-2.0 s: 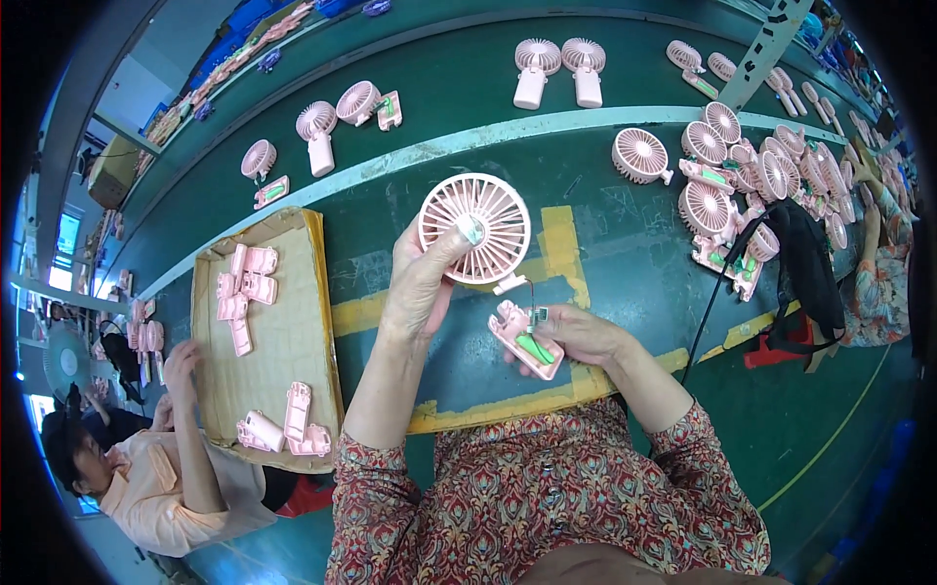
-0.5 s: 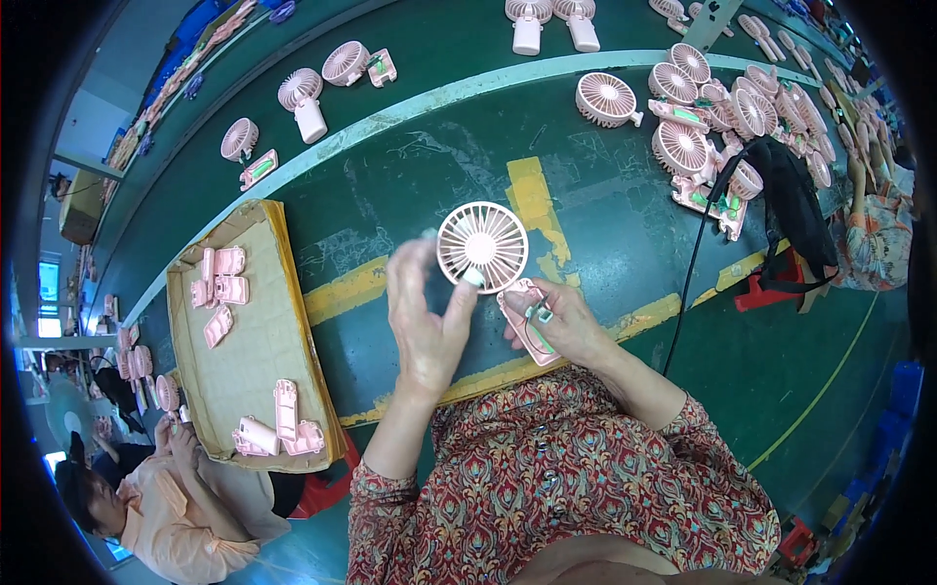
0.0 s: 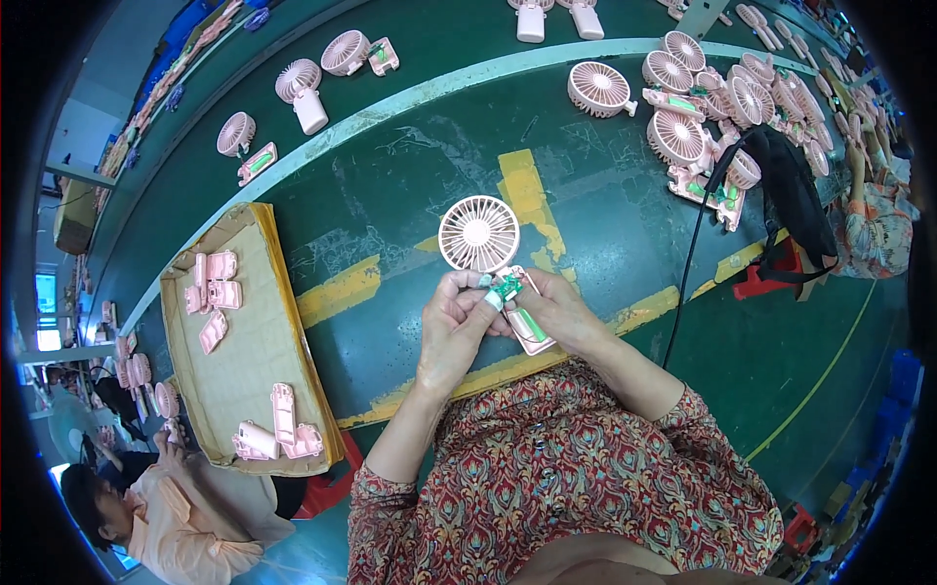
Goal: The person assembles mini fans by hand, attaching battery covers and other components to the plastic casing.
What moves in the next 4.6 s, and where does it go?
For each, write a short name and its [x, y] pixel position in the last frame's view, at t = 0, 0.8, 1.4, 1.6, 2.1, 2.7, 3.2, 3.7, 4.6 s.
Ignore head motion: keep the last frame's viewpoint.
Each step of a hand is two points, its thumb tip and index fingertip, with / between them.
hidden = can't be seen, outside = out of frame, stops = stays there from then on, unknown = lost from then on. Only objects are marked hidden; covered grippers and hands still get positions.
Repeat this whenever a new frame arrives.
left hand: [498, 300]/[496, 282] [495, 307]/[495, 281] [486, 304]/[486, 296] [486, 306]/[485, 298] [487, 304]/[487, 298] [482, 303]/[484, 299] [492, 322]/[503, 286] [496, 317]/[517, 283] [464, 346]/[479, 309]
right hand: [511, 279]/[498, 291] [508, 283]/[498, 292] [528, 259]/[503, 281] [525, 261]/[500, 283] [520, 274]/[498, 283] [517, 279]/[497, 285] [511, 306]/[495, 287] [516, 297]/[507, 282] [497, 272]/[476, 281]

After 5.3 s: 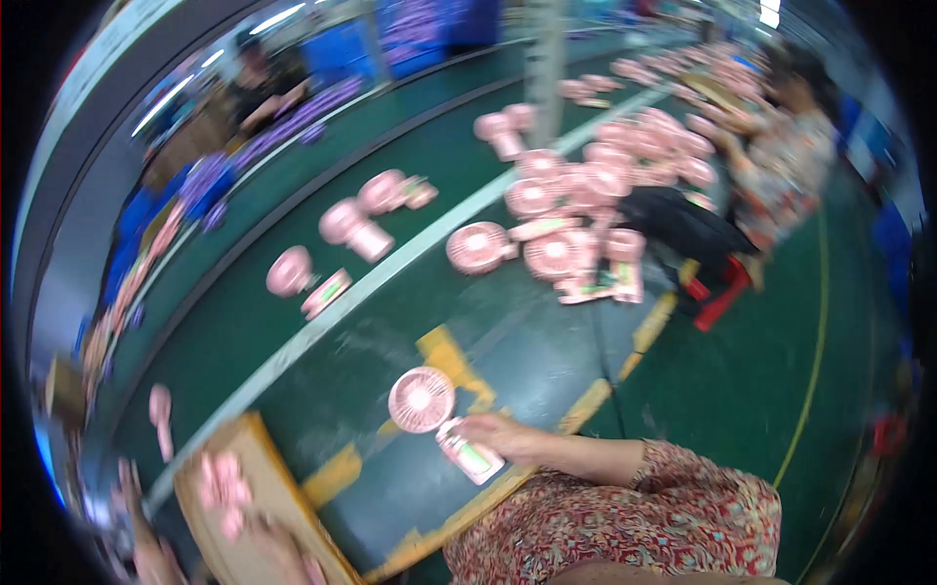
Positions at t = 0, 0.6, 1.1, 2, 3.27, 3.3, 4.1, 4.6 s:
pink mini fan: [439, 420] [428, 428] [421, 416] [433, 410] [426, 415] [426, 415] [432, 400] [430, 366]
pink battery cover: [237, 494] [232, 487] [287, 462] [415, 458] [448, 447] [449, 447] [450, 441] [442, 410]
left hand: [270, 519]/[252, 509] [259, 480]/[246, 472] [292, 483]/[288, 466] [441, 478]/[413, 472] [485, 473]/[437, 452] [486, 474]/[436, 452] [485, 454]/[484, 453] [470, 425]/[473, 429]
right hand: [456, 426]/[447, 435] [475, 411]/[465, 422] [462, 416]/[450, 426] [463, 420]/[450, 428] [466, 451]/[449, 426] [464, 450]/[450, 425] [467, 430]/[451, 418] [454, 397]/[442, 390]

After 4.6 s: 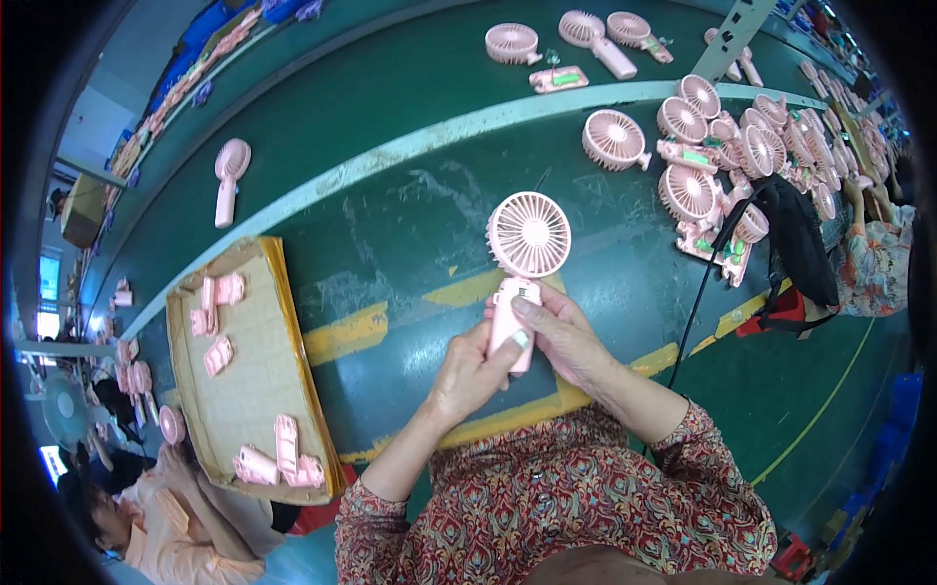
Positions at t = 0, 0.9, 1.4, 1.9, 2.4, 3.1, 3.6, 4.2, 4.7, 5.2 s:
pink mini fan: [524, 266] [402, 67] stops
pink mini fan: [530, 57] [536, 48] [464, 234] [480, 335] [486, 364] [457, 371] [487, 394] [480, 364] [498, 335] [496, 335]
pink battery cover: [514, 325] [405, 94] stops
left hand: [519, 340]/[517, 342] [388, 147]/[355, 130] [418, 202]/[402, 181] [446, 331]/[423, 286] [435, 336]/[409, 284] [399, 331]/[394, 285] [442, 388]/[441, 311] [458, 325]/[443, 295] [463, 348]/[445, 314] [498, 355]/[502, 345]
right hand: [518, 303]/[502, 287] [533, 67]/[550, 73] [486, 284]/[496, 263] [519, 349]/[532, 318] [500, 387]/[516, 359] [534, 380]/[507, 365] [534, 325]/[512, 349] [503, 376]/[491, 373] [515, 343]/[499, 350] [508, 338]/[496, 346]

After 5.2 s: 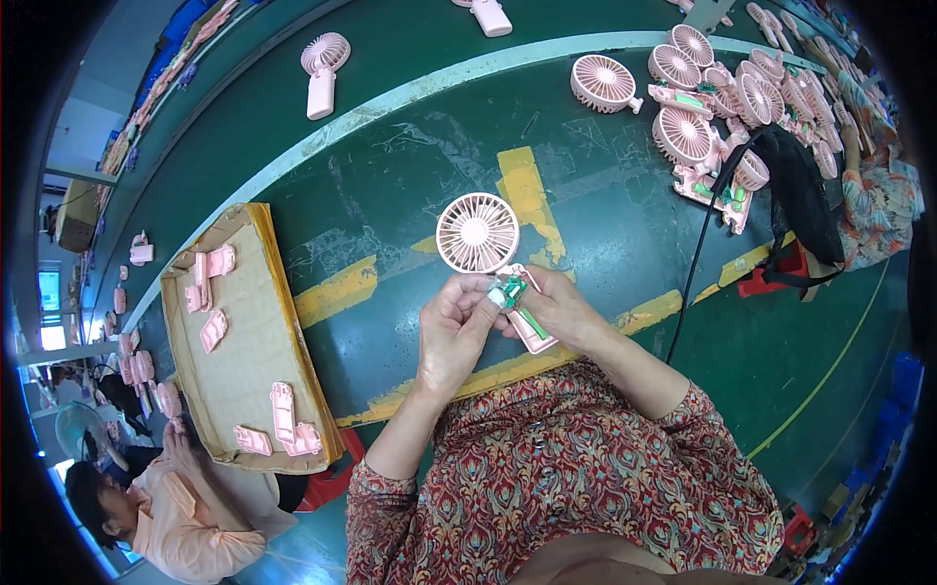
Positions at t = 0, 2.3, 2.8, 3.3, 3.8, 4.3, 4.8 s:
pink battery cover: [283, 411] [283, 411] [283, 411] [283, 411] [268, 364] [400, 318] [443, 315]
pink battery cover: [303, 440] [303, 440] [303, 440] [303, 440] [287, 375] [265, 366] [265, 366]
left hand: [498, 297]/[502, 286] [498, 326]/[507, 287] [497, 314]/[509, 273] [307, 411]/[253, 369] [271, 377]/[261, 357] [415, 326]/[409, 327] [447, 349]/[414, 321]
right hand: [509, 281]/[497, 291] [516, 305]/[500, 289] [513, 292]/[494, 288] [528, 266]/[508, 277] [531, 270]/[510, 273] [514, 271]/[495, 273] [513, 277]/[496, 277]

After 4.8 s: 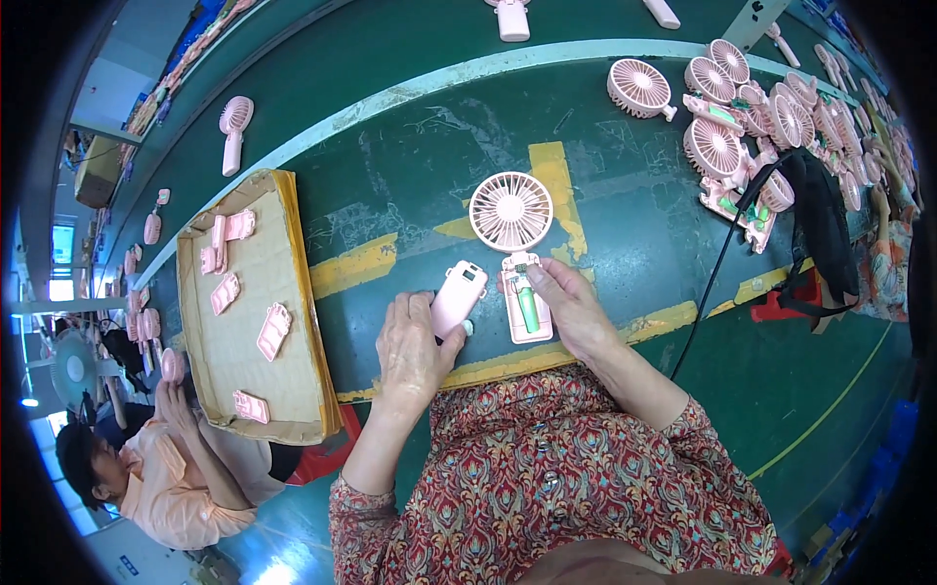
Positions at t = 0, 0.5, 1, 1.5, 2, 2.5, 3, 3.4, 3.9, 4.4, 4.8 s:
pink mini fan: [517, 246] [510, 246] [504, 246] [500, 251] [509, 252] [524, 241] [539, 248] [544, 253] [529, 246] [492, 266] [508, 255]
pink battery cover: [457, 298] [496, 300] [508, 301] [507, 305] [515, 307] [521, 302] [529, 304] [531, 306] [521, 302] [518, 313] [525, 306]
left hand: [457, 333]/[427, 301] [504, 332]/[468, 289] [519, 334]/[480, 286] [523, 342]/[484, 290] [530, 347]/[496, 293] [535, 315]/[532, 315] [539, 325]/[522, 315] [536, 329]/[520, 315] [530, 324]/[527, 317] [472, 224]/[460, 207] [501, 213]/[472, 189]
right hand: [530, 268]/[513, 267] [530, 268]/[510, 264] [526, 282]/[510, 257] [518, 313]/[496, 265] [516, 291]/[506, 268] [535, 282]/[513, 263] [543, 281]/[521, 259] [534, 291]/[519, 263] [520, 288]/[510, 259] [490, 304]/[495, 283] [495, 288]/[498, 271]

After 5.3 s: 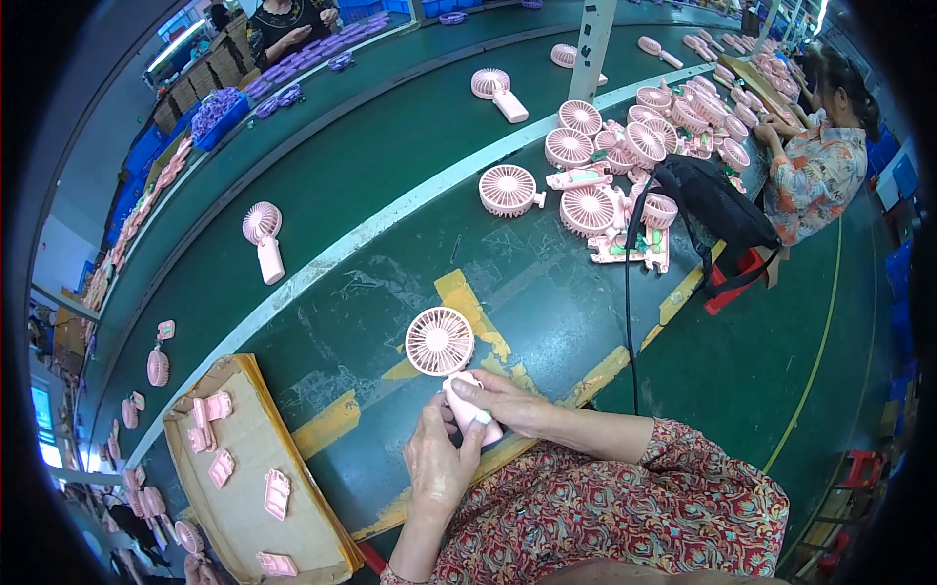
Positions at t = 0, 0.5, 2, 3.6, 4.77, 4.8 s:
pink battery cover: [471, 408] [464, 409] [352, 387] [456, 417] stops
left hand: [473, 422]/[447, 404] [480, 428]/[431, 396] [449, 405]/[450, 396] [474, 437]/[433, 407] stops
right hand: [454, 385]/[449, 386] [472, 363]/[452, 381] [465, 404]/[455, 390] [469, 387]/[451, 389] [469, 415]/[444, 381] [470, 415]/[445, 381]

